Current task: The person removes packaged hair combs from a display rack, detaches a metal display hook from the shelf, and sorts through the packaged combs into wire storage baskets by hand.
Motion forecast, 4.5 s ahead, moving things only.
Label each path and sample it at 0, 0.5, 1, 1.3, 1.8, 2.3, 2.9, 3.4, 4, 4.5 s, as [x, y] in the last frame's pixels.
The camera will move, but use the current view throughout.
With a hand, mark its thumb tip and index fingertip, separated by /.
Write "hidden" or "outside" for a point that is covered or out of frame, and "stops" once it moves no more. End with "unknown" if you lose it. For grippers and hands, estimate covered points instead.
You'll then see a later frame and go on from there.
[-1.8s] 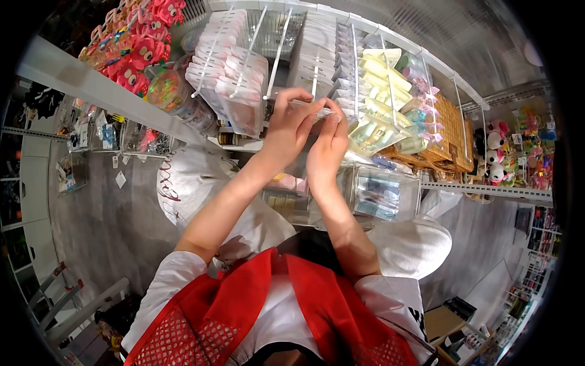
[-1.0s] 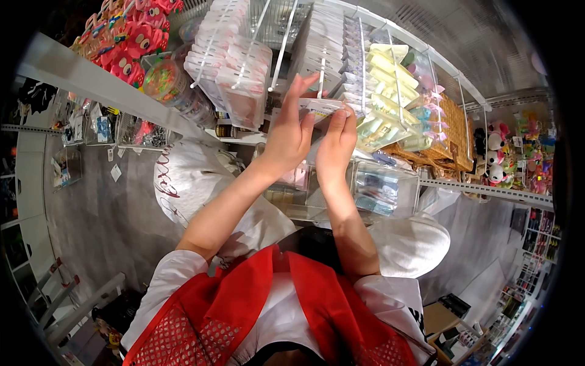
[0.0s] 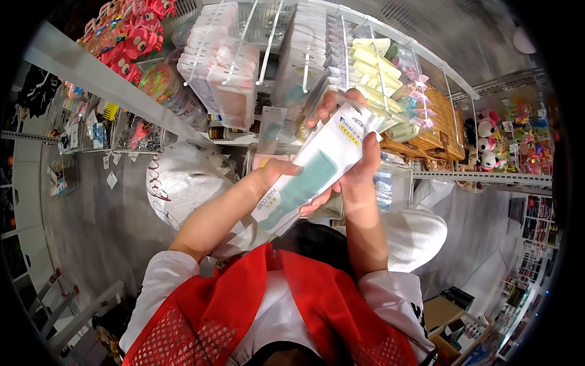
stack of teal fine-tooth comb packs: [313, 170] [317, 156] [317, 155] [306, 134] [301, 111] [299, 100] [291, 97] [291, 97] hidden hidden
single teal fine-tooth comb pack: [271, 131] [271, 131] [271, 131] hidden hidden hidden hidden [302, 157] [301, 146] [290, 96]
left hand: [299, 164]/[337, 193] [291, 131]/[341, 152] [303, 137]/[340, 160] [291, 99]/[298, 100] [289, 94]/[286, 102] [290, 74]/[290, 74] [266, 125]/[261, 110] [282, 161]/[280, 150] [292, 99]/[290, 119] [268, 27]/[259, 26]
right hand: [375, 138]/[346, 89] [372, 112]/[374, 118] [347, 100]/[350, 86] [327, 94]/[327, 82] [318, 97]/[317, 88] [323, 95]/[320, 80] [260, 134]/[268, 130] [291, 174]/[290, 161] [300, 145]/[313, 113] [328, 120]/[320, 98]

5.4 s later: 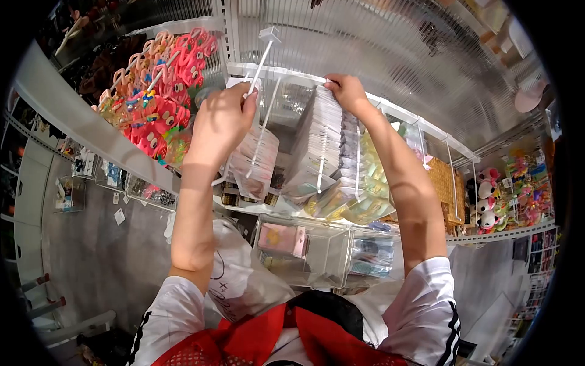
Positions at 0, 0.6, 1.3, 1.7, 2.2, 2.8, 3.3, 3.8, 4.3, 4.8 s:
white metal display hook: [260, 68] [346, 177] [314, 184] [323, 229] [358, 208] [350, 211] [347, 237] [392, 227] [351, 225] [408, 245]
hook of white comb packs: [319, 139] [321, 134] [294, 131] [288, 132] stops
hook of lavender pouches: [350, 151] [350, 151] [350, 151] [350, 152] [351, 148] [338, 143] [318, 142] stops
hook of yellow pouches: [375, 174] [375, 174] [375, 174] [375, 174] [375, 174] [375, 174] [375, 174] [380, 160] [352, 157] [348, 159]
left hand: [253, 96]/[246, 91] [329, 195]/[320, 185] [292, 183]/[288, 179] [322, 210]/[338, 193] [343, 204]/[355, 201] [318, 206]/[342, 192] [335, 225]/[359, 204] [381, 216]/[393, 204] [353, 207]/[365, 194] [407, 238]/[427, 216]
right hand: [326, 84]/[326, 80] [325, 84]/[326, 79] [299, 76]/[301, 74] [345, 87]/[347, 86] [355, 92]/[356, 89] [339, 85]/[338, 85] [346, 81]/[343, 77] [376, 102]/[376, 98] [352, 91]/[350, 88] [422, 123]/[421, 116]

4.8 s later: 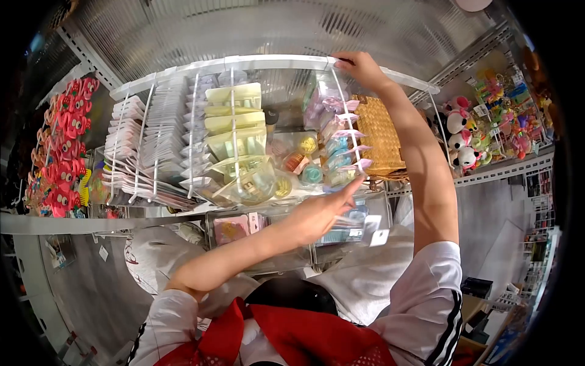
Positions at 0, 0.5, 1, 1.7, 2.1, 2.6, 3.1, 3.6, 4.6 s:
white metal display hook: [347, 221] [344, 205] [287, 218] [281, 258] [284, 256] [276, 246] [274, 253] [271, 240] hidden
hook of pink pouches: [338, 135] [313, 127] [271, 136] [271, 136] [271, 136] [271, 136] [271, 136] [271, 136] hidden
white metal display hook: [332, 122] [332, 122] [328, 123] [326, 124] [326, 138] hidden hidden hidden hidden
bunch of wide-tooth comb packs: hidden hidden hidden [343, 221] [343, 221] [343, 221] [342, 222] [341, 228] [355, 220]
packaged teal wide-tooth comb: hidden hidden hidden hidden hidden hidden hidden [335, 229] [366, 213]
left hand: [338, 215]/[358, 183] [328, 191]/[338, 181] [293, 222]/[295, 177] [274, 257]/[300, 240] [287, 259]/[290, 255] [274, 253]/[277, 253] [274, 256]/[275, 257] [272, 258]/[273, 255] [309, 244]/[306, 229]
right hand: [336, 64]/[334, 56] [301, 60]/[301, 54] [317, 47]/[314, 44] [315, 61]/[314, 55] [356, 111]/[356, 96] [335, 235]/[337, 223] [339, 227]/[336, 211] [339, 240]/[335, 224] [356, 224]/[355, 212]

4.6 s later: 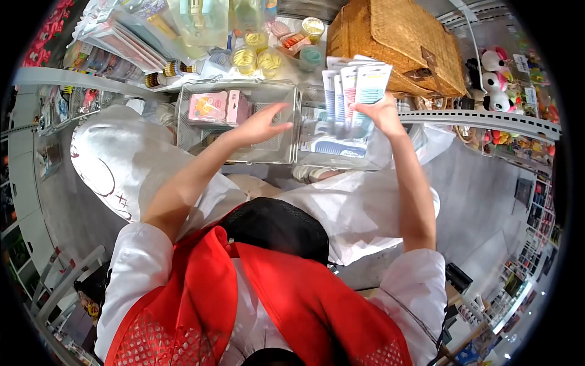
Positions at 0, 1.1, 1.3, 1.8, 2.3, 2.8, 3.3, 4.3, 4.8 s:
bunch of wide-tooth comb packs: [352, 99] [265, 102] [271, 105] [257, 104] [244, 113] [233, 116] [239, 109] [253, 107] [258, 116]
packaged pink wide-tooth comb: [350, 99] [281, 95] [286, 86] [267, 95] [300, 92] [264, 110] stops
packaged teal wide-tooth comb: [369, 99] [310, 111] [297, 119] [292, 118] [310, 114] [302, 112] [269, 121] [293, 117] [289, 115]
packaged blue wide-tooth comb: hidden hidden hidden hidden [247, 116] [235, 118] [242, 113] [257, 104] [261, 120]
left hand: [286, 123]/[287, 104] [278, 118]/[280, 104] [281, 120]/[284, 109] [270, 114]/[280, 112] [250, 116]/[257, 112] [234, 116]/[242, 110] [253, 117]/[269, 113] [255, 112]/[267, 113] [259, 109]/[270, 115]
right hand: [353, 109]/[354, 95] [319, 91]/[317, 89] [299, 101]/[301, 97] [292, 103]/[291, 97] [315, 99]/[313, 94] [308, 92]/[303, 95] [268, 109]/[265, 104] [294, 101]/[292, 99] [284, 104]/[293, 95]

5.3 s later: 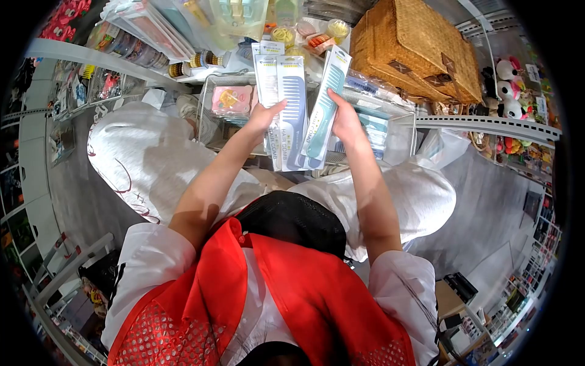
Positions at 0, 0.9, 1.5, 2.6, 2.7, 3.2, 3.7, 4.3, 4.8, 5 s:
bunch of wide-tooth comb packs: [271, 105] [260, 103] [249, 107] [238, 106] [235, 105] [221, 101] [246, 102] [234, 102] [245, 90] [264, 98]
packaged pink wide-tooth comb: [296, 103] [296, 103] [296, 103] [296, 103] [287, 106] [290, 105] [285, 96] stops
packaged teal wide-tooth comb: [325, 105] [368, 124] [347, 123] stops
packaged blue wide-tooth comb: [292, 113] [295, 101] [311, 93] [369, 121] stops
packaged cream wide-tooth comb: hidden [269, 114] [259, 111] [249, 112] [249, 111] [236, 104] [258, 104] [290, 107] [293, 102] [294, 99]
packaged teal wide-tooth comb: hidden hidden hidden hidden hidden hidden [238, 101] [235, 102] [279, 101] [320, 93]
left hand: [287, 103]/[288, 99] [263, 99]/[269, 97] [251, 105]/[256, 102] [244, 108]/[235, 99] [242, 109]/[236, 102] [233, 105]/[231, 101] [251, 109]/[251, 100] [240, 105]/[241, 103] [252, 103]/[256, 104] [267, 105]/[269, 102]
right hand: [329, 92]/[321, 91] [372, 107]/[379, 99] [327, 81]/[328, 89] [335, 98]/[337, 97] [286, 98]/[296, 106] [297, 97]/[300, 92] [283, 90]/[286, 94] [297, 113]/[303, 108] [283, 105]/[284, 100] [324, 100]/[323, 97]

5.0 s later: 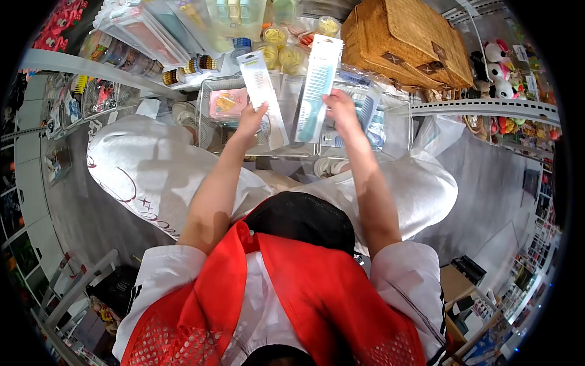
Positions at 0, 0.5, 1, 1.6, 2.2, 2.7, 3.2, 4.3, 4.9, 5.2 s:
bunch of wide-tooth comb packs: [262, 99] [293, 114] [290, 114] [298, 112] [269, 113] [274, 129] [256, 136] [276, 121] [285, 104] [274, 101]
packaged teal wide-tooth comb: [344, 117] [344, 117] [344, 117] [344, 117] [349, 113] [279, 129] [258, 135] [278, 121] [280, 96] [273, 96]
packaged blue wide-tooth comb: [368, 110] [368, 110] [358, 112] [298, 111] [270, 115] hidden hidden hidden hidden hidden
packaged teal wide-tooth comb: [318, 90] [341, 108] hidden hidden hidden hidden hidden hidden hidden hidden
pair of packaged blue combs: hidden hidden hidden hidden hidden [367, 130] [355, 125] [354, 102] [315, 108] [318, 105]
left hand: [266, 105]/[266, 102] [294, 107]/[304, 108] [293, 106]/[302, 104] [297, 98]/[310, 100] [269, 102]/[278, 103] [272, 106]/[278, 103] [244, 113]/[254, 109] [266, 99]/[282, 102] [295, 105]/[311, 107] [291, 101]/[300, 99]
right hand: [323, 96]/[321, 93] [353, 101]/[362, 96] [350, 118]/[362, 119] [319, 95]/[323, 98] [359, 122]/[360, 115] [309, 112]/[311, 129] [347, 142]/[349, 130] [352, 91]/[345, 86] [324, 89]/[320, 89] [342, 82]/[334, 83]

